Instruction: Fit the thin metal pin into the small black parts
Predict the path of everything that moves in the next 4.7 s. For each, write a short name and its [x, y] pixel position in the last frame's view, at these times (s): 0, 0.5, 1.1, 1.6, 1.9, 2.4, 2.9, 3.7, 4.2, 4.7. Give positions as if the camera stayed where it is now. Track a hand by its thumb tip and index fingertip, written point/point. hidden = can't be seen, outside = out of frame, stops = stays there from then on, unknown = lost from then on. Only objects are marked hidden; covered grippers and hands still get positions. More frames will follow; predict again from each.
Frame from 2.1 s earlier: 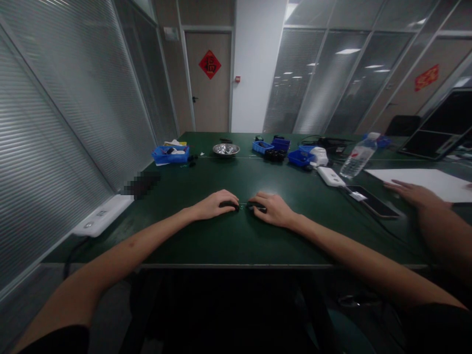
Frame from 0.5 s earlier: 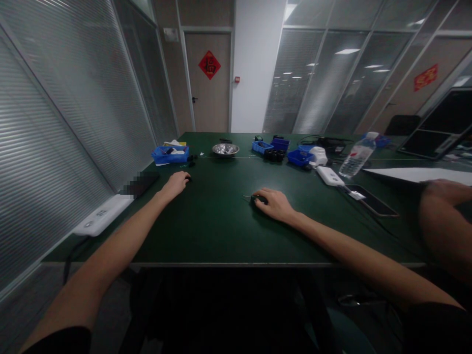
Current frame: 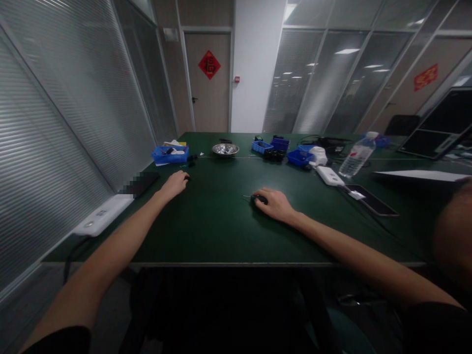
left hand: [188, 181]/[190, 179] [188, 182]/[190, 179] [177, 183]/[184, 180] [180, 181]/[189, 178] [181, 186]/[194, 177] [187, 183]/[194, 181] stops

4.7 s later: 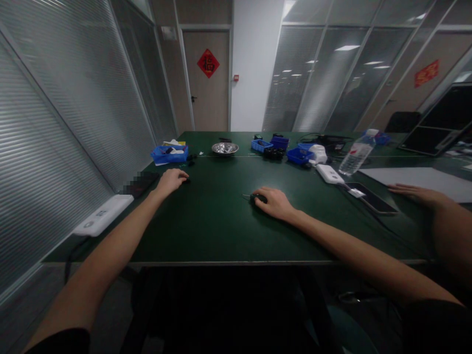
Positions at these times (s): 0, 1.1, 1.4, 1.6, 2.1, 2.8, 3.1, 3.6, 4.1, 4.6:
small black part: [187, 181] [188, 181] [189, 181] [189, 181] [189, 180] [189, 180] [189, 181] [215, 189] [231, 203] [231, 204]
left hand: [186, 179]/[189, 177] [187, 181]/[190, 178] [187, 180]/[189, 178] [188, 180]/[189, 179] [187, 181]/[189, 179] [188, 181]/[191, 180] [188, 181]/[190, 180] [212, 191]/[216, 184] [227, 204]/[231, 201] [226, 204]/[230, 202]
right hand: [256, 200]/[252, 196] [256, 200]/[253, 196] [256, 199]/[253, 196] [256, 200]/[253, 196] [256, 200]/[253, 196] [256, 200]/[253, 196] [257, 200]/[253, 196] [255, 200]/[252, 195] [253, 208]/[244, 201] [253, 208]/[244, 200]

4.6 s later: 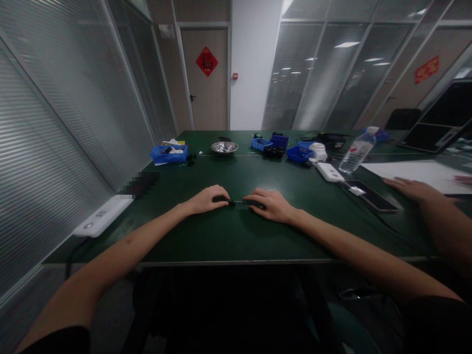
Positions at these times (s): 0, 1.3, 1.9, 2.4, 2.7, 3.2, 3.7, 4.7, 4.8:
small black part: [232, 204] [232, 201] [233, 204] [210, 186] [185, 178] [175, 178] [174, 178] hidden hidden
left hand: [227, 204]/[230, 202] [226, 201]/[233, 198] [228, 204]/[238, 203] [208, 188]/[212, 185] [184, 180]/[189, 177] [172, 179]/[178, 177] [171, 178]/[177, 177] unknown

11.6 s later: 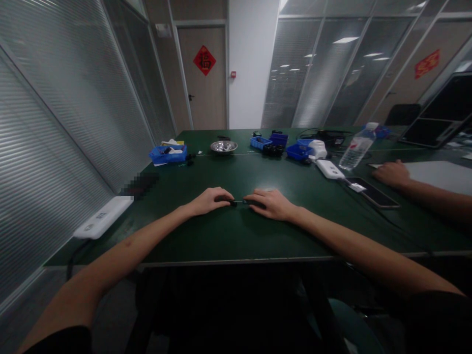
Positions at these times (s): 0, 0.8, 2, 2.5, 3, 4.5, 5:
small black part: [234, 204] [231, 198] [202, 184] [178, 179] [179, 178] hidden hidden
left hand: [230, 205]/[234, 201] [227, 201]/[233, 198] [201, 185]/[204, 182] [178, 181]/[181, 179] [177, 179]/[178, 177] stops
right hand: [253, 208]/[244, 200] [255, 199]/[251, 193] stops

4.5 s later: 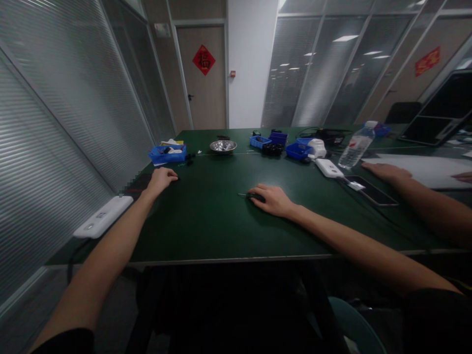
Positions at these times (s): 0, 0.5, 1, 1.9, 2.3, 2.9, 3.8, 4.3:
small black part: hidden hidden hidden hidden hidden [216, 189] [231, 203] [232, 199]
left hand: [177, 179]/[177, 178] [177, 178]/[176, 177] [177, 178]/[176, 177] [179, 176]/[176, 177] [182, 175]/[180, 178] [212, 189]/[217, 188] [230, 203]/[233, 201] [230, 205]/[235, 196]

